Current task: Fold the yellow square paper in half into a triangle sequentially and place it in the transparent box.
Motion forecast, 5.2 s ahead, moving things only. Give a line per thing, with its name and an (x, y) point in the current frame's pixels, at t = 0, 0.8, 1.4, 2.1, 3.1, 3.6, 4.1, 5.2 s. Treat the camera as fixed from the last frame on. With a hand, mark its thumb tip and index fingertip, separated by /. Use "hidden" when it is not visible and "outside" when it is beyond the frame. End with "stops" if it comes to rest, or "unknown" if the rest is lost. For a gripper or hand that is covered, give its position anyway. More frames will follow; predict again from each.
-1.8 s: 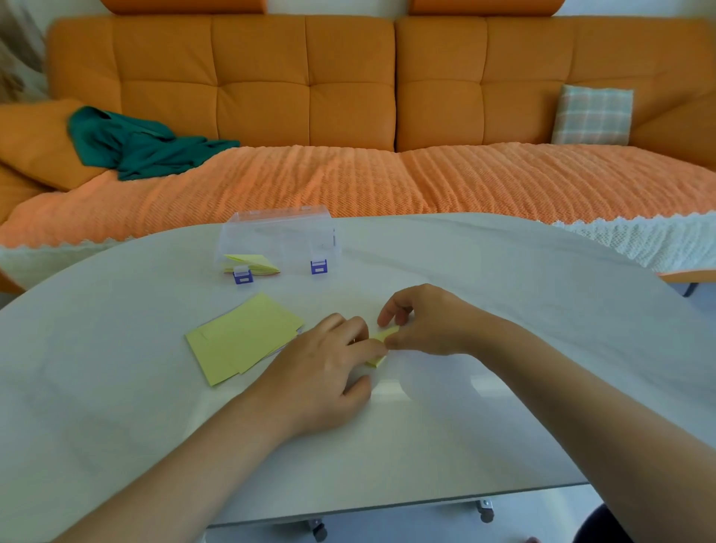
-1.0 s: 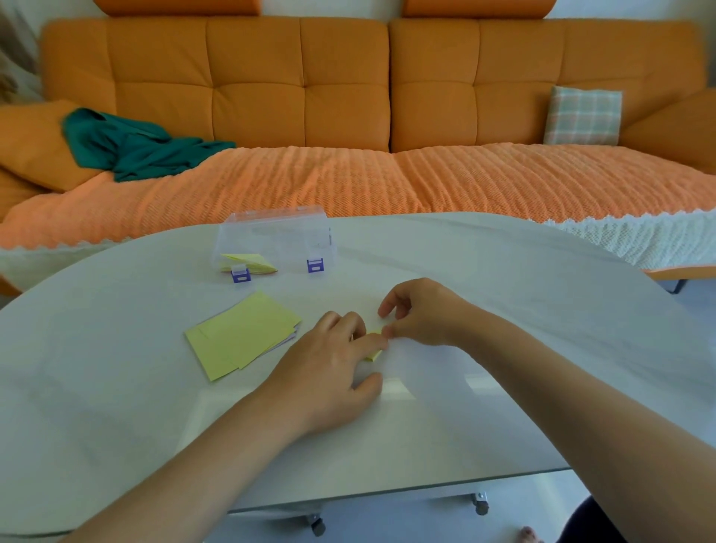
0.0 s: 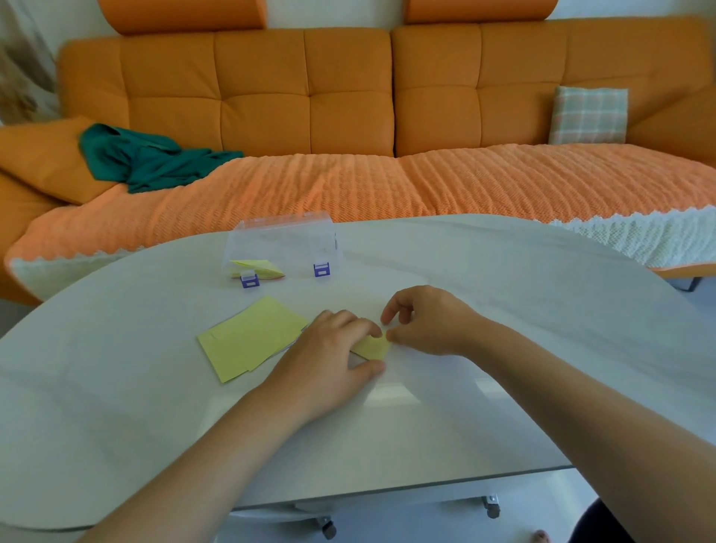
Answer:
yellow paper sheet: (373, 346) (369, 329) (362, 347) (347, 327) (347, 318) (360, 329) (357, 301) (286, 239)
left hand: (385, 361)/(383, 331) (356, 326)/(364, 334) (355, 319)/(359, 332) (332, 311)/(338, 320) (338, 301)/(346, 308) (348, 319)/(351, 329) (322, 288)/(324, 290) (261, 280)/(262, 252)
right hand: (388, 331)/(384, 324) (376, 326)/(371, 330) (366, 318)/(365, 327) (390, 293)/(388, 302) (369, 300)/(367, 312) (358, 299)/(356, 313) (363, 272)/(358, 281) (297, 233)/(298, 231)

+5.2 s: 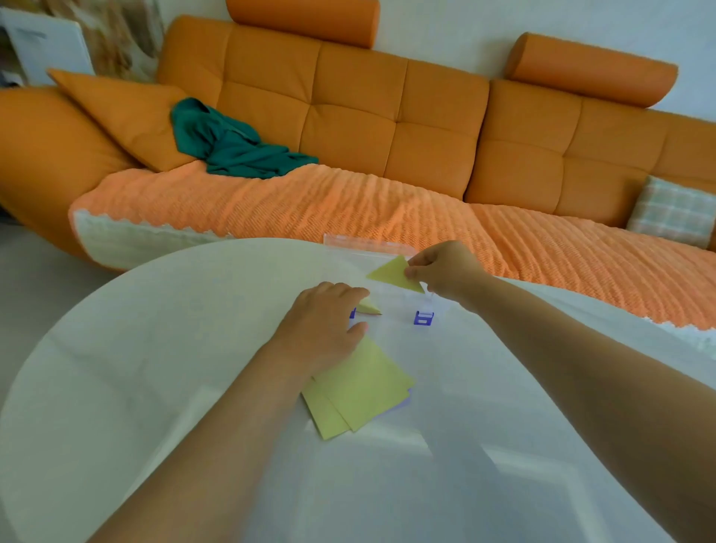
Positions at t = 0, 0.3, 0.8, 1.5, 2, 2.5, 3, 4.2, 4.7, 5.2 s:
yellow paper sheet: (396, 275) (390, 286) (389, 294) stops
yellow paper sheet: (361, 383) (361, 383) (361, 383) (360, 380) (355, 376) (410, 341) (490, 381) (531, 396) (525, 399) (520, 410)
left hand: (364, 316)/(367, 283) (361, 313)/(367, 285) (362, 315)/(367, 286) (359, 405)/(324, 332) (334, 366)/(327, 337) (366, 327)/(371, 327) (433, 384)/(448, 350) (481, 372)/(497, 355) (485, 370)/(491, 348) (483, 375)/(490, 348)
right hand: (406, 271)/(408, 270) (400, 281)/(403, 280) (406, 283)/(410, 287) (372, 361)/(389, 354) (376, 351)/(374, 345) (465, 382)/(432, 315) (485, 402)/(484, 395) (504, 367)/(503, 378) (514, 371)/(486, 364) (504, 380)/(488, 398)

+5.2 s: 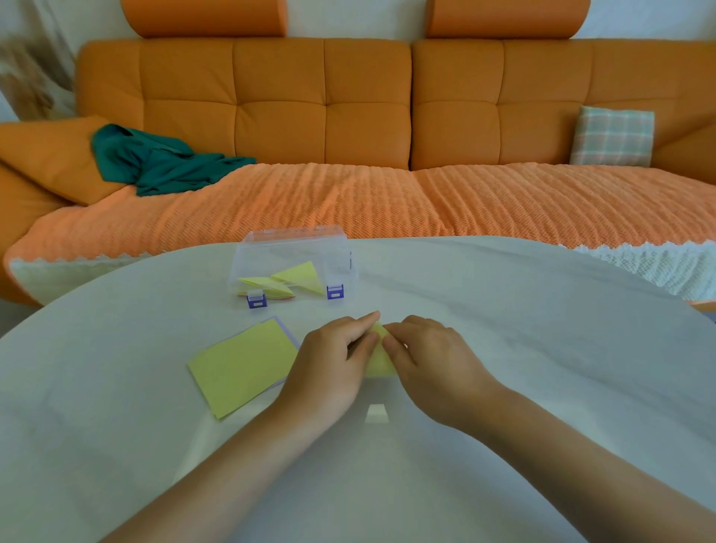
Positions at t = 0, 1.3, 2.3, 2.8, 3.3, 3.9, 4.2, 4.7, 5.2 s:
yellow paper sheet: (378, 356) (387, 383) (394, 392) (390, 388) (389, 387) (380, 396) (378, 398) (361, 381) (368, 387)
left hand: (371, 332)/(379, 306) (373, 361)/(377, 338) (378, 397)/(393, 403) (390, 436)/(396, 423) (393, 435)/(404, 410) (338, 421)/(336, 430) (314, 422)/(312, 440) (357, 420)/(360, 410) (365, 427)/(395, 390)
right hand: (387, 333)/(383, 353) (385, 357)/(388, 369) (393, 359)/(382, 372) (393, 361)/(383, 368) (421, 430)/(407, 421) (414, 425)/(407, 425) (413, 421)/(403, 422) (382, 415)/(367, 405) (421, 413)/(407, 403)

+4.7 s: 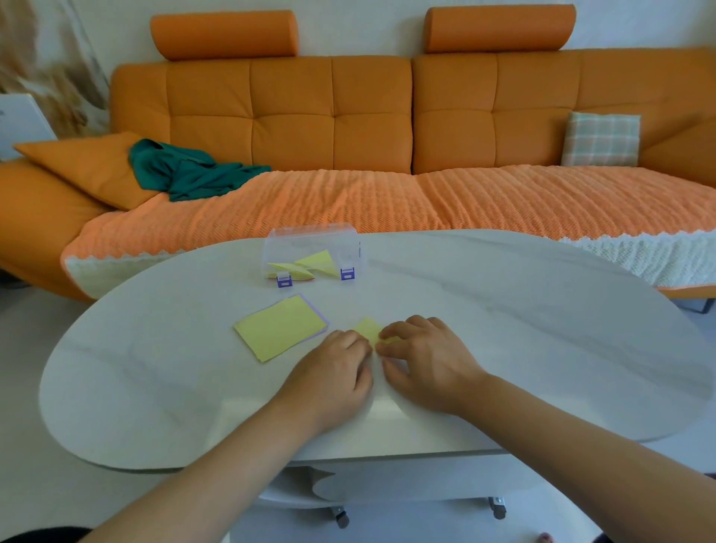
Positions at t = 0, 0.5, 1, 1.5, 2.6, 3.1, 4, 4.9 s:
yellow paper sheet: (370, 333) (376, 337) (379, 340) (379, 336) (381, 349) (359, 338) (377, 330) (379, 332)
left hand: (367, 358)/(370, 355) (374, 364)/(396, 339) (377, 350)/(385, 333) (377, 340)/(378, 325) (382, 323)/(380, 328) (353, 318)/(351, 325) (344, 328)/(345, 333) (373, 316)/(375, 319)
right hand: (386, 357)/(375, 353) (416, 354)/(406, 351) (412, 348)/(405, 332) (393, 346)/(385, 320) (388, 320)/(384, 324) (413, 312)/(414, 316) (398, 307)/(397, 316) (387, 315)/(386, 284)

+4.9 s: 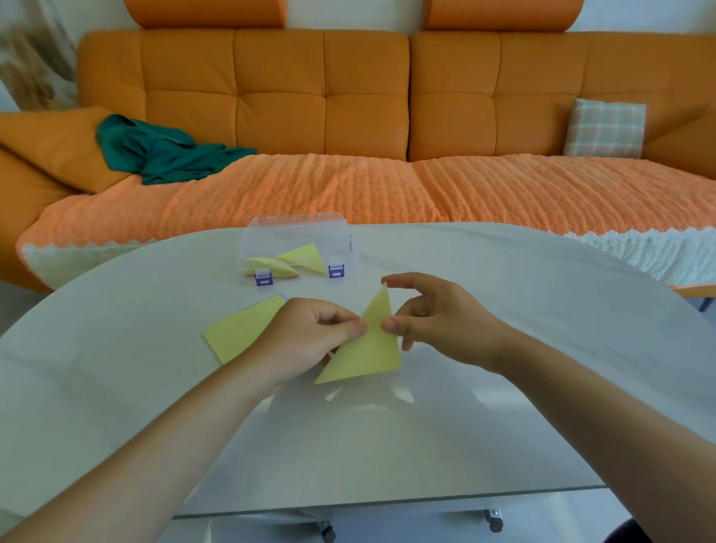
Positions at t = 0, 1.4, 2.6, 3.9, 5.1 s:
yellow paper sheet: (370, 345) (365, 308) (387, 328) (372, 351) (384, 346)
left hand: (364, 325)/(367, 329) (359, 301)/(369, 312) (360, 326)/(370, 310) (354, 337)/(359, 336) (371, 372)/(391, 353)
right hand: (381, 325)/(380, 287) (375, 304)/(380, 293) (376, 317)/(380, 324) (372, 340)/(381, 335) (398, 333)/(393, 328)

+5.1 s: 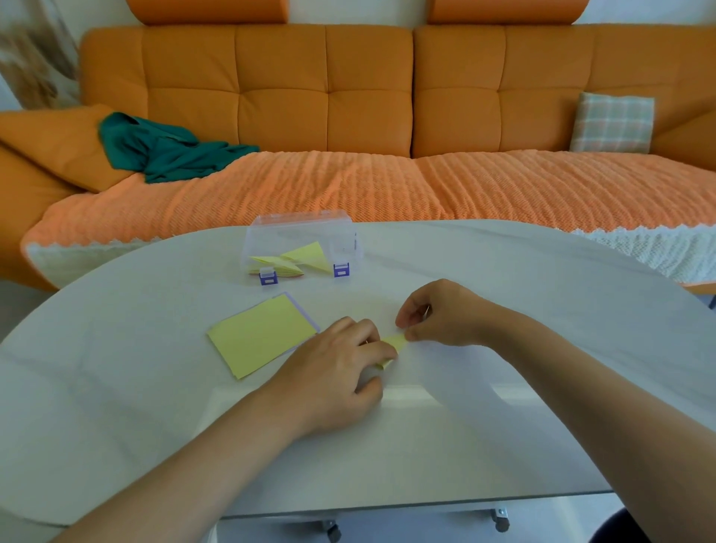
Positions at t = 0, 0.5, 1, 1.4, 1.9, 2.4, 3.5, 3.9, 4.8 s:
yellow paper sheet: (390, 347) (389, 348) (389, 347) (386, 348) (394, 342) (387, 330) (359, 346) (356, 347) (368, 315)
left hand: (378, 374)/(397, 354) (383, 372)/(400, 351) (383, 381)/(395, 359) (380, 392)/(389, 372) (396, 361)/(386, 361) (370, 334)/(376, 336) (352, 324)/(352, 331) (357, 320)/(361, 326) (352, 300)/(362, 305)
right hand: (405, 333)/(400, 328) (401, 325)/(398, 319) (394, 344)/(396, 324) (397, 342)/(395, 326) (416, 323)/(402, 323) (408, 327)/(388, 318) (397, 317)/(397, 322) (368, 318)/(372, 322) (386, 304)/(381, 310)

